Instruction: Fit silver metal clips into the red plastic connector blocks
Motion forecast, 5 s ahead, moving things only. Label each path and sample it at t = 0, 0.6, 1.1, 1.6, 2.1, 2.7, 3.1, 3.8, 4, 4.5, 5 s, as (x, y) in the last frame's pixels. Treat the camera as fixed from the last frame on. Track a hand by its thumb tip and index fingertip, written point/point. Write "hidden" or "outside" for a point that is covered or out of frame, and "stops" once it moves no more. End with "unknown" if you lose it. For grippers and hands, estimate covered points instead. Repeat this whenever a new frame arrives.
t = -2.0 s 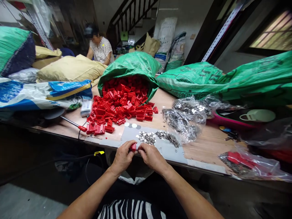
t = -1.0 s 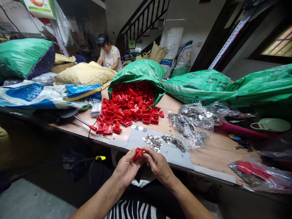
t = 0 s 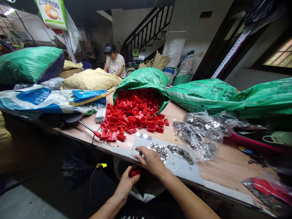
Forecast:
red plastic connector block: (121, 137) (124, 141) (140, 172) (145, 172) (145, 168) (151, 171) (150, 170) (151, 168) (153, 167) (152, 167) (153, 170)
left hand: (142, 174)/(139, 169) (133, 165)/(133, 162) (143, 174)/(140, 167) (149, 178)/(143, 168) (149, 174)/(145, 163) (153, 176)/(154, 161) (150, 172)/(147, 155) (152, 171)/(151, 157) (153, 169)/(152, 154) (151, 167)/(151, 153) (154, 174)/(154, 158)
right hand: (137, 156)/(135, 150) (127, 147)/(126, 143) (154, 175)/(152, 170) (161, 162)/(160, 162) (163, 159)/(161, 159) (154, 171)/(157, 169) (157, 170)/(159, 172) (153, 180)/(150, 177) (154, 178)/(154, 177) (159, 173)/(157, 174) (157, 178)/(157, 174)

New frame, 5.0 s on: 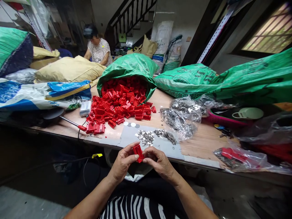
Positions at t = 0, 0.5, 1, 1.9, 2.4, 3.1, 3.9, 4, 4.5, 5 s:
red plastic connector block: (138, 153) (138, 154) (140, 143) (138, 146) (139, 150) (139, 155) stops
left hand: (139, 156)/(140, 142) (139, 157)/(139, 145) (143, 147)/(146, 136) (141, 150)/(137, 142) (142, 155)/(138, 146) (139, 157)/(142, 148) stops
right hand: (143, 159)/(143, 156) (143, 162)/(140, 162) (152, 145)/(150, 143) (166, 143)/(165, 143) (164, 140)/(163, 141) (147, 152)/(144, 154) (148, 154)/(144, 154) (149, 152)/(146, 151) (147, 153)/(148, 156) (147, 151)/(149, 156)

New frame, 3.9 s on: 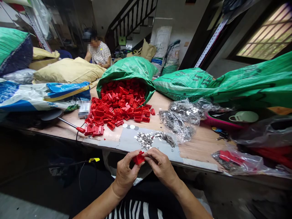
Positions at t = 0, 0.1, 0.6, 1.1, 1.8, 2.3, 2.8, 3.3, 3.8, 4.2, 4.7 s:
red plastic connector block: (139, 158) (140, 158) (140, 157) (140, 158) (140, 159) (141, 163) (137, 160) (126, 151) (126, 149) (128, 150) (129, 147)
left hand: (141, 161)/(141, 152) (141, 162)/(141, 152) (141, 160)/(142, 151) (140, 160)/(141, 152) (142, 162)/(142, 153) (142, 166)/(144, 157) (139, 165)/(135, 156) (129, 153)/(127, 145) (129, 153)/(127, 143) (131, 153)/(129, 143) (133, 150)/(130, 141)
right hand: (147, 156)/(143, 157) (149, 155)/(145, 154) (146, 155)/(147, 159) (146, 154)/(148, 159) (145, 155)/(148, 156) (144, 160)/(146, 160) (143, 159)/(144, 157) (135, 136)/(137, 135) (139, 136)/(138, 134) (143, 138)/(140, 138) (143, 138)/(141, 139)

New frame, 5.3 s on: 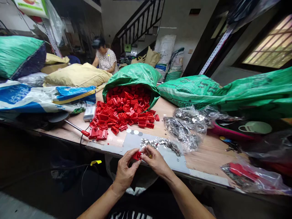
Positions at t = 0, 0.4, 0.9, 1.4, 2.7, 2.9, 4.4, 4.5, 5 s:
red plastic connector block: (115, 130) (115, 130) (115, 130) (115, 130) (115, 130) (115, 130) (115, 130) (115, 130) (120, 142)
left hand: (140, 160)/(140, 149) (138, 158)/(136, 145) (138, 160)/(138, 149) (137, 159)/(140, 148) (139, 160)/(140, 154) (139, 161)/(139, 154) (135, 178)/(134, 164) (134, 176)/(134, 166) (125, 160)/(124, 155)
right hand: (141, 155)/(142, 153) (143, 154)/(144, 155) (146, 157)/(141, 155) (145, 160)/(141, 158) (143, 160)/(139, 160) (145, 160)/(141, 157) (123, 144)/(118, 136) (122, 140)/(115, 133) (125, 147)/(124, 144)

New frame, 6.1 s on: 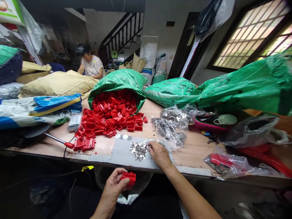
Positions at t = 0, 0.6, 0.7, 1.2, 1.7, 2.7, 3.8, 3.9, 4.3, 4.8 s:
red plastic connector block: (129, 178) (126, 179) (126, 177) (127, 167) (128, 169) (129, 169) (129, 171) (128, 170) (129, 173) (130, 177)
small yellow-handled screwdriver: hidden hidden hidden (151, 162) (138, 167) (143, 165) (142, 166) (143, 166) (142, 167) (140, 170)
left hand: (130, 176)/(127, 173) (129, 176)/(125, 172) (128, 175)/(125, 171) (132, 169)/(128, 160) (132, 171)/(132, 163) (132, 169)/(133, 161) (132, 171)/(132, 164) (132, 171)/(131, 164) (134, 174)/(133, 168) (136, 181)/(133, 174)
right hand: (150, 148)/(148, 146) (155, 150)/(153, 149) (156, 150)/(154, 149) (145, 161)/(144, 162) (137, 168)/(133, 169) (135, 162)/(139, 168) (135, 166)/(138, 170) (136, 164)/(138, 167) (133, 169)/(137, 168) (135, 174)/(137, 172)

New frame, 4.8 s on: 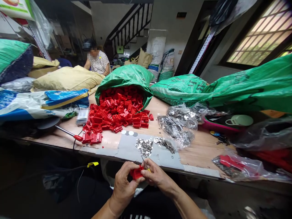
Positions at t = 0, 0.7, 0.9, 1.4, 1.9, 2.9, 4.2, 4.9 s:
red plastic connector block: (137, 173) (127, 162) (128, 163) (125, 162) (127, 160) (131, 158) (129, 155) (129, 156)
small yellow-handled screwdriver: (146, 167) (157, 156) hidden hidden hidden hidden (135, 159) (135, 160)
left hand: (143, 177)/(140, 170) (132, 165)/(128, 157) (130, 165)/(128, 155) (129, 164)/(124, 156) (130, 162)/(126, 150) (132, 158)/(132, 146) (132, 160)/(133, 150) (132, 161)/(134, 152)
right hand: (142, 170)/(144, 169) (147, 153)/(148, 153) (146, 148)/(146, 150) (141, 146)/(141, 146) (145, 144)/(144, 143) (138, 165)/(136, 166) (139, 160)/(135, 159) (139, 160)/(135, 160)

